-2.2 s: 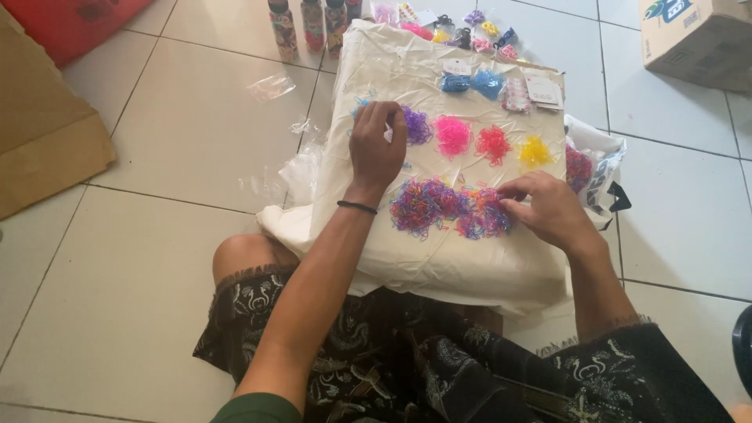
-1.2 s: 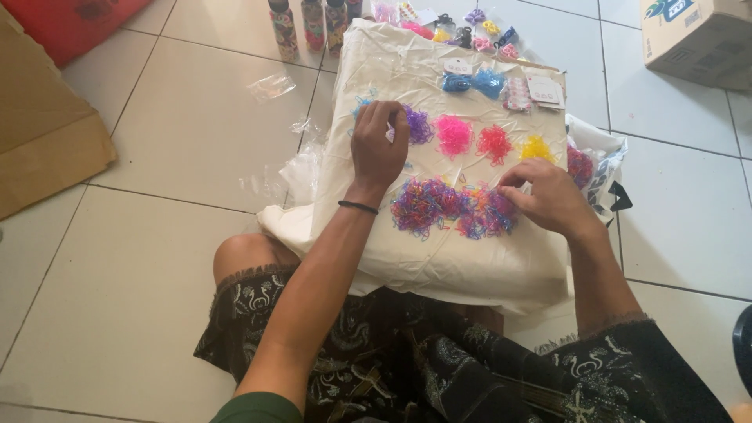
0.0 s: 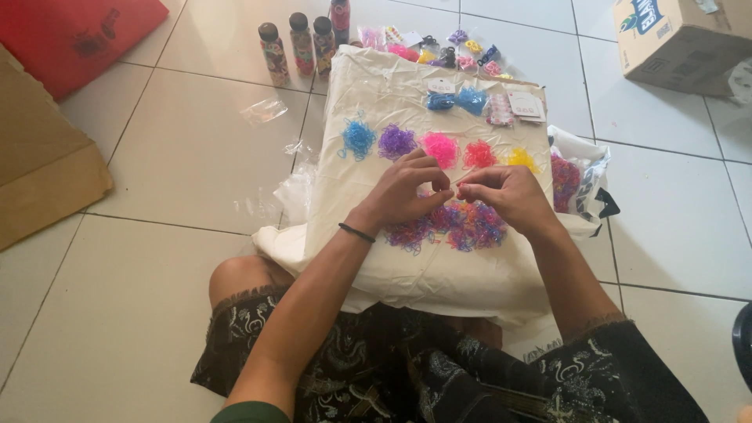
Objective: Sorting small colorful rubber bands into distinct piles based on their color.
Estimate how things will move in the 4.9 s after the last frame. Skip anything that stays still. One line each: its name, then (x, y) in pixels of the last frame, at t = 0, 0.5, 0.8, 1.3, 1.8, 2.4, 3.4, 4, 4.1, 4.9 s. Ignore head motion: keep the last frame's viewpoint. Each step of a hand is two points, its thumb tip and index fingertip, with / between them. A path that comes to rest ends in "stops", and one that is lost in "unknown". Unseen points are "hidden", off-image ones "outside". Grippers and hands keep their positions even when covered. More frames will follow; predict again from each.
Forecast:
small pinch of red and pink rubber bands: (458, 187) (455, 180) (456, 175) (454, 176) (446, 180) (447, 167) (446, 149) (450, 142) hidden hidden
left hand: (451, 195)/(446, 192) (452, 187)/(451, 181) (450, 181)/(450, 177) (449, 181)/(448, 175) (448, 185)/(442, 183) (439, 173)/(430, 178) (436, 165)/(432, 166) (434, 162)/(430, 165) (430, 158)/(428, 161) (441, 174)/(439, 177)
right hand: (460, 191)/(458, 183) (460, 182)/(456, 176) (466, 176)/(459, 170) (466, 179)/(458, 174) (454, 184)/(447, 178) (458, 165)/(450, 162) (450, 152)/(452, 143) (456, 145)/(451, 139) (457, 141)/(452, 135) (444, 181)/(441, 166)

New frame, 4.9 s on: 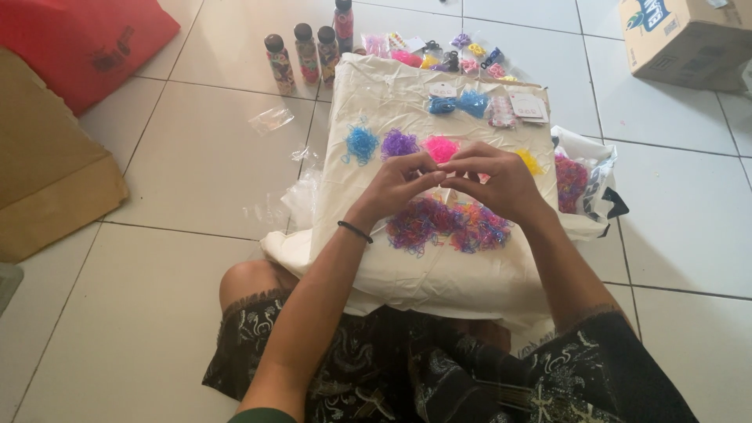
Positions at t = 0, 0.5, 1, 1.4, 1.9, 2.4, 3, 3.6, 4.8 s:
left hand: (442, 178)/(441, 180) (432, 154)/(434, 170) (401, 133)/(410, 152) (396, 131)/(407, 152) (369, 123)/(383, 144) (310, 129)/(336, 130) (333, 125)/(356, 131) (496, 234)/(498, 229) (493, 233)/(496, 227)
right hand: (445, 185)/(443, 170) (472, 155)/(473, 149) (493, 151)/(491, 142) (507, 154)/(509, 151) (426, 179)/(424, 178) (387, 174)/(393, 171) (479, 167)/(479, 164) (534, 187)/(522, 204) (526, 190)/(513, 203)

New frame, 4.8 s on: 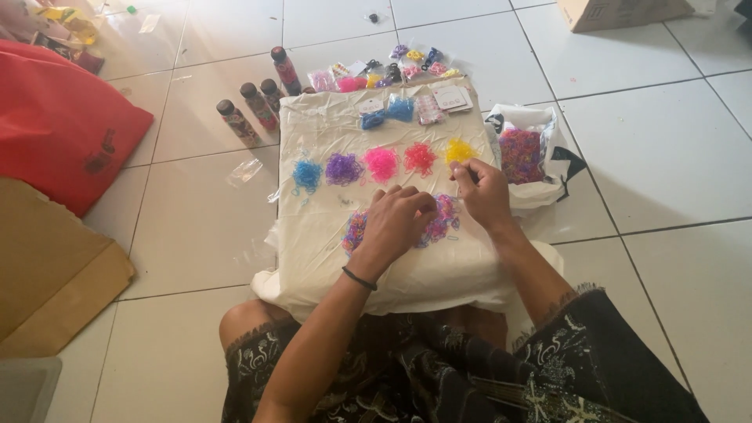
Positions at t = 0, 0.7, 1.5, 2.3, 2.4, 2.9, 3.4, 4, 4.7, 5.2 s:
small blue rubber band: hidden hidden (423, 195) (426, 192) (427, 192) (440, 185) (433, 192) (409, 193) (293, 186) (300, 190)
left hand: (432, 217)/(434, 211) (422, 208)/(425, 199) (420, 201)/(416, 192) (421, 198)/(417, 189) (423, 200)/(418, 191) (424, 212)/(425, 196) (429, 195)/(434, 189) (407, 191)/(408, 194) (289, 183)/(283, 174) (300, 188)/(297, 188)
right hand: (456, 167)/(452, 182) (441, 183)/(440, 185) (437, 198)/(434, 193) (438, 194)/(437, 190) (436, 196)/(432, 192) (449, 188)/(447, 185) (441, 196)/(438, 194) (434, 197)/(434, 195) (450, 171)/(442, 179) (450, 171)/(442, 181)

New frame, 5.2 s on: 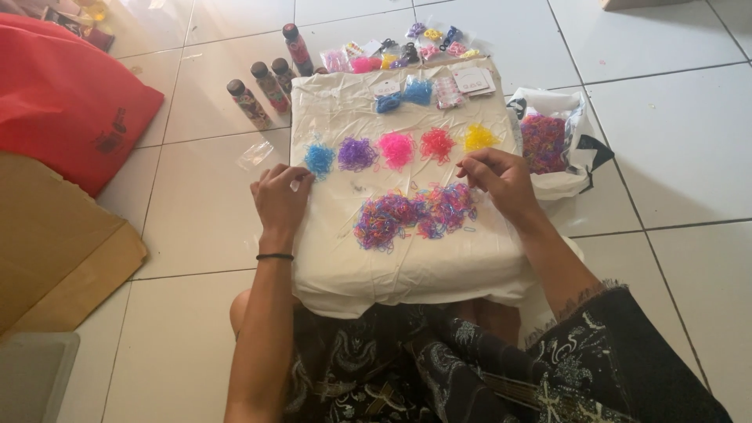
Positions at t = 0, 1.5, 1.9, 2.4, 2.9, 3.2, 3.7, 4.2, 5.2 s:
pile of mixed-color rubber bands: (416, 213) (367, 217) (376, 219) (381, 212) (395, 212) (398, 211) (397, 213) (377, 217) (407, 211)
left hand: (312, 173)/(309, 173) (405, 216)/(399, 191) (384, 201)/(392, 185) (397, 211)/(403, 191) (389, 202)/(394, 184) (395, 207)/(396, 187) (393, 212)/(398, 184) (356, 198)/(366, 168) (397, 203)/(399, 188)
right hand: (469, 160)/(460, 170) (412, 205)/(404, 201) (447, 200)/(455, 174) (416, 217)/(408, 209) (443, 191)/(443, 192) (441, 194)/(444, 189) (430, 215)/(423, 194) (404, 219)/(397, 210) (429, 224)/(428, 208)

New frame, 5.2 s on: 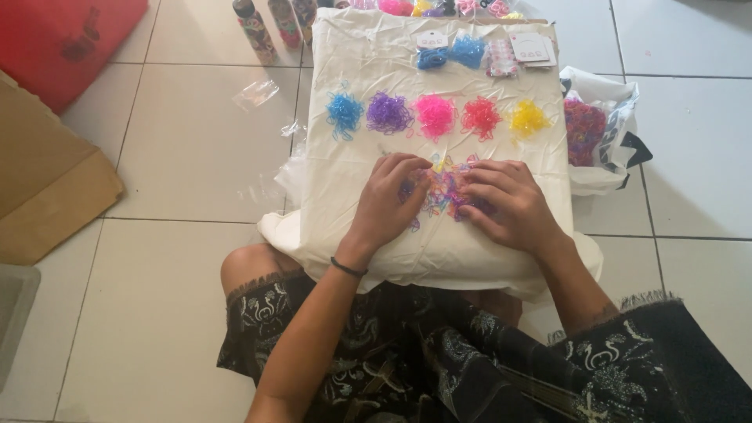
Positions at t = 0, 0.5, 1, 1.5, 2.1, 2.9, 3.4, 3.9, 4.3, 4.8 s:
left hand: (428, 181)/(431, 164) (432, 161)/(423, 159) (447, 168)/(447, 157) (457, 176)/(460, 178) (470, 181)/(464, 174) (474, 173)/(475, 166) (475, 173)/(474, 167) (487, 174)/(485, 166) (495, 178)/(495, 169) (493, 179)/(494, 171)
right hand: (458, 207)/(459, 190) (468, 201)/(476, 168) (475, 195)/(489, 163) (482, 194)/(497, 160) (470, 194)/(478, 176) (473, 192)/(487, 171) (494, 182)/(496, 179) (483, 193)/(493, 174) (498, 180)/(499, 177) (496, 183)/(495, 179)

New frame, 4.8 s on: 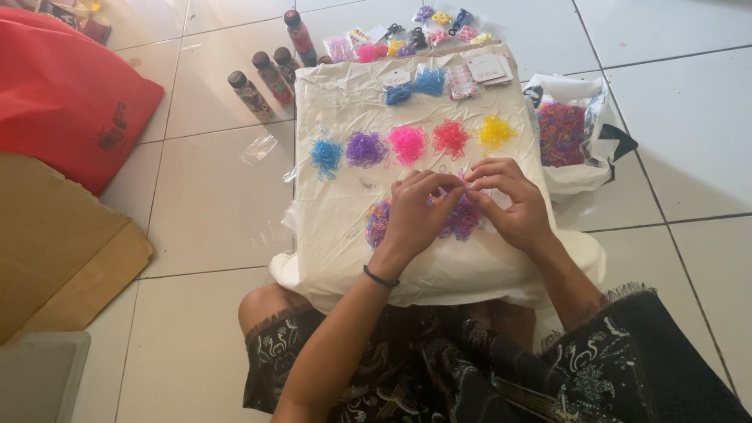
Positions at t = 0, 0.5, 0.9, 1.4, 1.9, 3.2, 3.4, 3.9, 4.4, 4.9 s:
small blue rubber band: (465, 186) (467, 183) (382, 154) (325, 149) hidden hidden hidden hidden hidden hidden
left hand: (464, 191)/(463, 184) (467, 190)/(461, 185) (380, 158)/(377, 156) (323, 152)/(322, 151) (339, 154)/(341, 146) (331, 141)/(330, 128) (326, 136)/(319, 118) (325, 135)/(314, 114) (324, 133)/(316, 115) (307, 137)/(308, 118)
right hand: (467, 194)/(466, 191) (466, 196)/(467, 192) (470, 194)/(471, 191) (470, 191)/(472, 190) (472, 189)/(474, 189) (475, 188)/(475, 187) (474, 184)/(474, 185) (477, 173)/(478, 171) (472, 116)/(474, 110) (473, 161)/(474, 165)

